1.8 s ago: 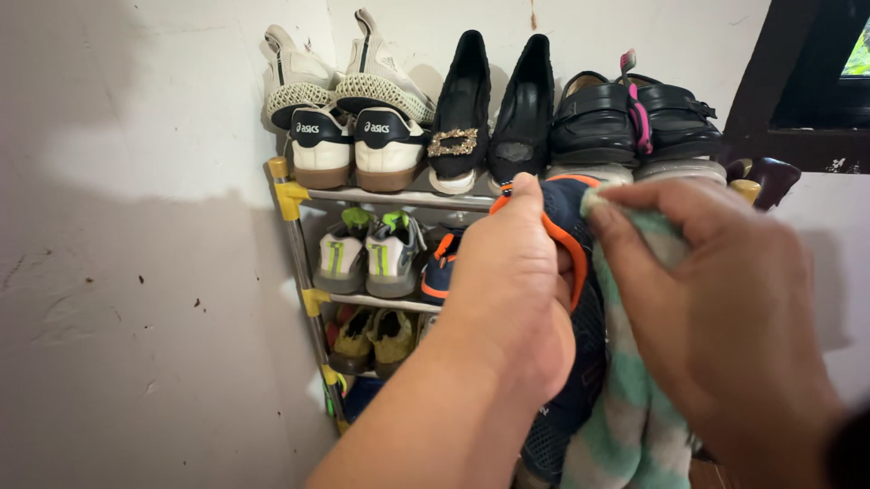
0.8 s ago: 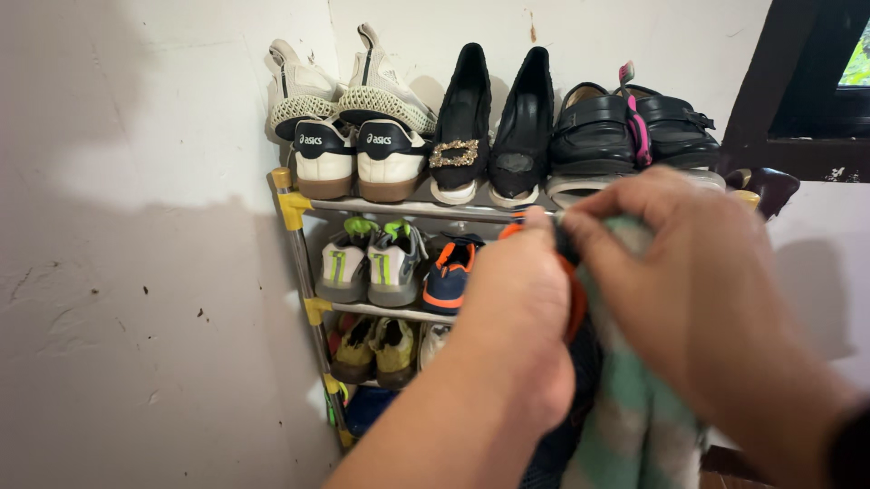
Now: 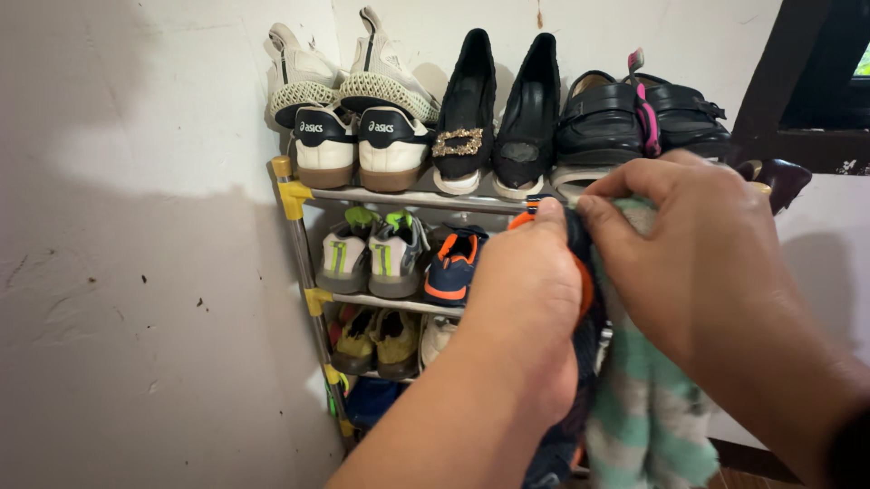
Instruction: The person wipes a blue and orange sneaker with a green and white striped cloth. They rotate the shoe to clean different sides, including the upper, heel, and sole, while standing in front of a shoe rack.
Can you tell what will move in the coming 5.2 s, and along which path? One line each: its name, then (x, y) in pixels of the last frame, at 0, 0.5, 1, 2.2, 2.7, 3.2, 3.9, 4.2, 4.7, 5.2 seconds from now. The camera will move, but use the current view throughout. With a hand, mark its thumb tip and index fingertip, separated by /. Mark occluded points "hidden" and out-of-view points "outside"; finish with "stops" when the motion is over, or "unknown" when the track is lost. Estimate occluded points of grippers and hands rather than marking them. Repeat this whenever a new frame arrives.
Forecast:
navy and orange sneaker: (587, 340) (570, 339) (566, 346) (558, 349) (572, 325) (559, 281) (554, 277) (562, 277) (563, 302) (566, 303)
green and white striped cloth: (646, 369) (622, 371) (611, 382) (603, 389) (638, 354) (634, 386) (643, 401) (666, 379) (632, 380) (617, 376)
left hand: (547, 195)/(586, 222) (536, 194)/(580, 216) (533, 193)/(578, 220) (499, 191)/(546, 198) (508, 170)/(554, 178) (466, 157)/(524, 153) (451, 157)/(511, 152) (452, 153)/(508, 147) (471, 163)/(519, 158) (473, 162)/(524, 163)
right hand: (584, 198)/(597, 191) (568, 198)/(585, 195) (568, 228)/(584, 235) (563, 254)/(567, 235) (606, 204)/(604, 184) (610, 265)/(611, 242) (614, 283)/(613, 274) (643, 256)/(636, 247) (588, 240)/(590, 226) (578, 241)/(591, 224)

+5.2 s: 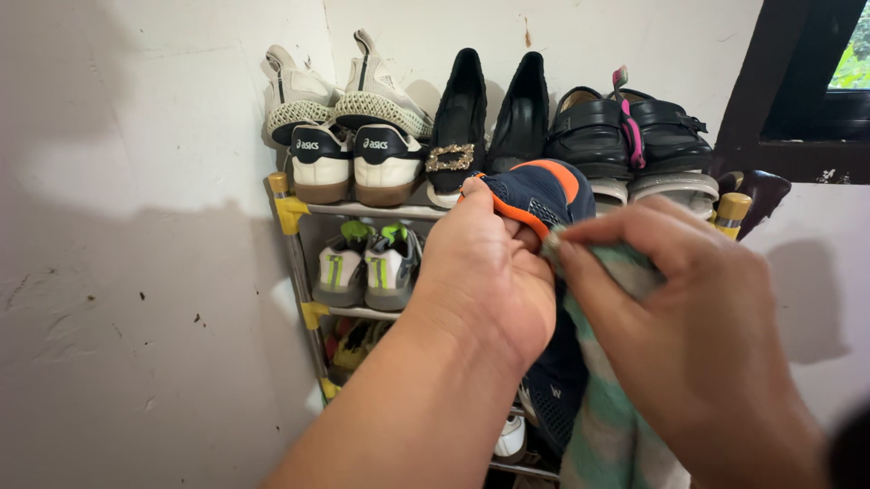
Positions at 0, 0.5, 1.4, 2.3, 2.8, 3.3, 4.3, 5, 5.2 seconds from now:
navy and orange sneaker: (560, 312) (555, 298) (556, 282) (554, 280) (555, 295) (558, 292) (563, 291) (550, 294) (548, 302)
green and white striped cloth: (609, 383) (608, 387) (608, 398) (606, 392) (610, 400) (621, 377) (621, 374) (605, 398) (587, 397)
left hand: (467, 178)/(516, 178) (459, 174)/(505, 174) (459, 158)/(506, 158) (457, 162)/(503, 156) (465, 171)/(511, 168) (535, 178)/(540, 181) (538, 197)/(541, 191) (512, 184)/(520, 183) (520, 193)/(525, 196)
right hand: (568, 254)/(580, 237) (579, 266)/(590, 250) (586, 277)/(587, 274) (589, 268)/(590, 265) (589, 288)/(584, 294) (594, 250)/(596, 249) (594, 242)/(594, 245) (574, 279)/(580, 276) (557, 271)/(562, 267)

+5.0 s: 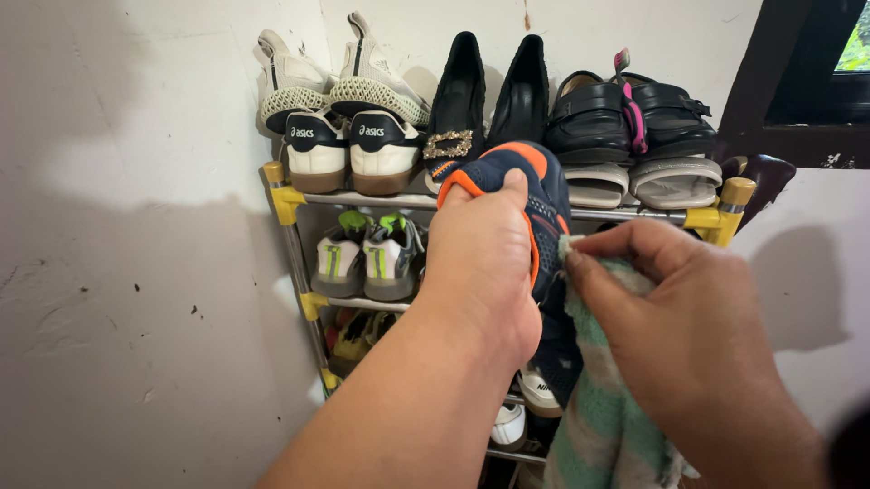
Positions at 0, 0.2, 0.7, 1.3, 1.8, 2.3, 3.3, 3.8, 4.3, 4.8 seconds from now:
navy and orange sneaker: (549, 278) (547, 286) (547, 280) (559, 274) (569, 271) (569, 275) (539, 246) (529, 244) (470, 250) (453, 219)
green and white striped cloth: (605, 383) (587, 381) (584, 379) (598, 351) (608, 343) (606, 342) (605, 356) (612, 344) (605, 353) (634, 316)
left hand: (510, 164)/(518, 164) (518, 174)/(523, 178) (527, 177)/(532, 181) (552, 170)/(556, 173) (561, 177)/(566, 178) (532, 172)/(566, 205) (481, 195)/(552, 195) (482, 193)/(534, 187) (449, 195)/(488, 188) (491, 149)/(549, 157)
right hand: (574, 263)/(580, 260) (556, 254)/(561, 250) (544, 246)/(552, 241) (584, 204)/(588, 204) (594, 204)/(598, 204) (590, 194)/(597, 199) (542, 226)/(576, 215) (593, 214)/(612, 197) (578, 248)/(587, 239) (647, 185)/(635, 180)

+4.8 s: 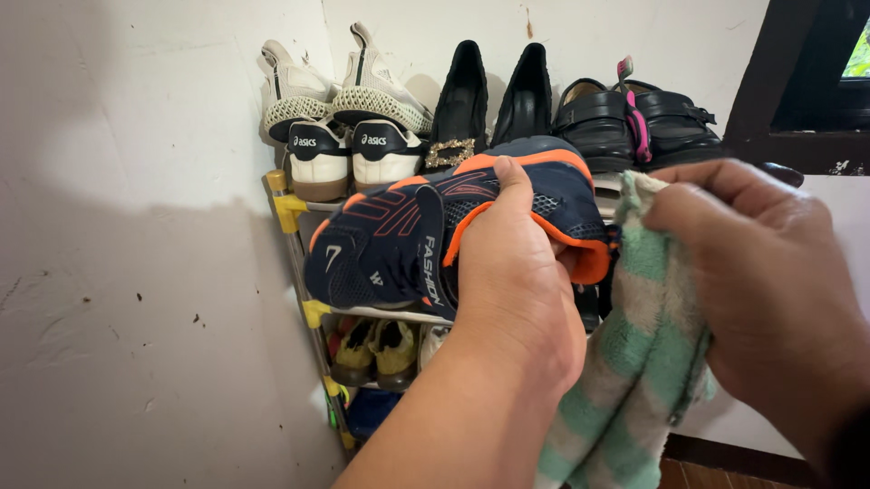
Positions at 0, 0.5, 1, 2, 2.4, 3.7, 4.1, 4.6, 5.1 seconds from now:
navy and orange sneaker: (455, 234) (460, 240) (444, 234) (439, 226) (441, 231) (448, 247) (444, 248) (445, 247) (442, 240)
green and white striped cloth: (639, 333) (633, 341) (627, 346) (654, 351) (651, 351) (653, 359) (669, 369) (668, 371) (656, 361)
left hand: (493, 164)/(552, 172) (512, 175)/(580, 184) (534, 181)/(586, 216) (537, 178)/(599, 227) (532, 171)/(596, 232) (539, 201)/(605, 247) (528, 194)/(602, 226) (501, 183)/(601, 219) (513, 169)/(601, 212)
right hand: (651, 201)/(639, 195) (639, 214)/(622, 207) (581, 207)/(581, 202) (600, 206)/(607, 202) (613, 226)/(616, 219) (587, 209)/(585, 200) (601, 215)/(615, 204) (610, 227)/(619, 217) (607, 222)/(613, 218)

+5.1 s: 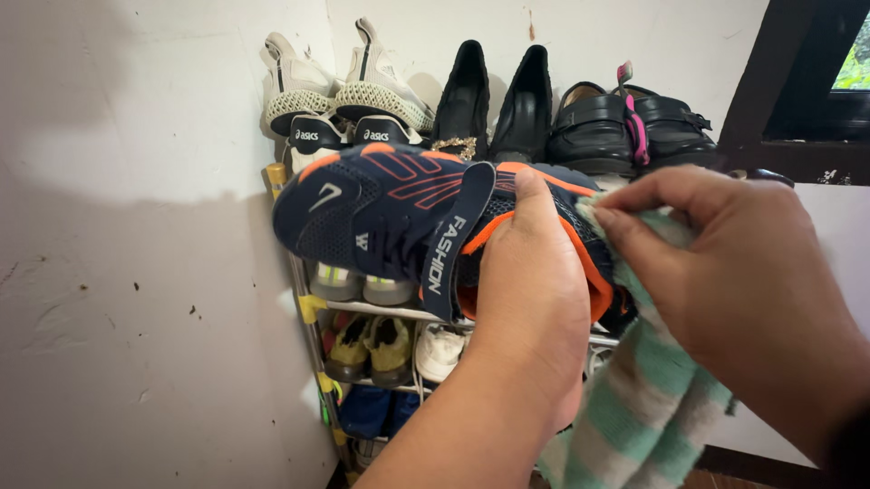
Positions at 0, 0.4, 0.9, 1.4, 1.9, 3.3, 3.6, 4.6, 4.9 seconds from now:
navy and orange sneaker: (443, 234) (450, 230) (460, 231) (457, 234) (456, 239) (464, 246) (461, 250) (444, 247) (446, 261)
green and white striped cloth: (650, 356) (650, 345) (665, 346) (663, 353) (663, 356) (670, 350) (668, 356) (661, 367) (671, 368)
left hand: (516, 165)/(600, 209) (544, 181)/(614, 216) (558, 186)/(624, 224) (556, 188)/(626, 232) (555, 194)/(624, 250) (554, 188)/(619, 248) (523, 189)/(604, 200) (506, 185)/(573, 206) (507, 193)/(576, 216)
right hand: (606, 220)/(611, 216) (585, 187)/(605, 183) (593, 187)/(599, 184) (599, 196)/(610, 199) (601, 199)/(613, 201) (633, 199)/(641, 201) (627, 217)/(621, 224) (607, 248)/(605, 245) (592, 261)/(592, 249)

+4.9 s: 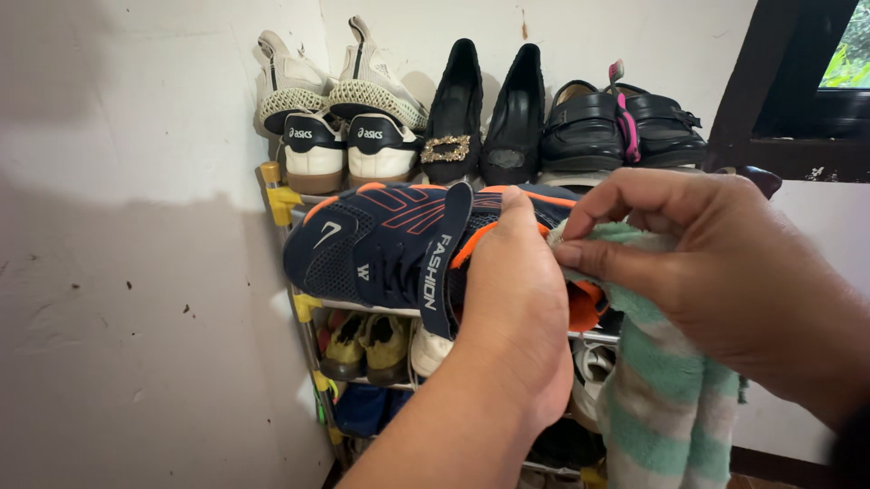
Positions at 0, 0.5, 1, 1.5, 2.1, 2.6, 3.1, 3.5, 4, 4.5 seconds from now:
navy and orange sneaker: (443, 255) (447, 245) (449, 233) (457, 230) (455, 241) (441, 245) (458, 270) (440, 260) (438, 260) (445, 251)
green and white striped cloth: (666, 360) (658, 364) (652, 353) (665, 343) (659, 343) (643, 351) (645, 359) (653, 360) (640, 360) (638, 352)
left hand: (504, 187)/(572, 211) (528, 187)/(590, 217) (552, 198)/(608, 247) (561, 185)/(615, 248) (553, 195)/(606, 248) (527, 201)/(591, 243) (523, 217)/(589, 247) (504, 195)/(571, 219) (496, 193)/(567, 210) (510, 186)/(576, 213)
right hand: (589, 255)/(589, 244) (604, 234)/(601, 230) (585, 199)/(601, 202) (598, 192)/(617, 198) (591, 205)/(606, 204) (580, 227)/(579, 217) (563, 236)/(556, 223) (576, 243)/(562, 237) (563, 238)/(564, 224) (569, 222)/(572, 215)

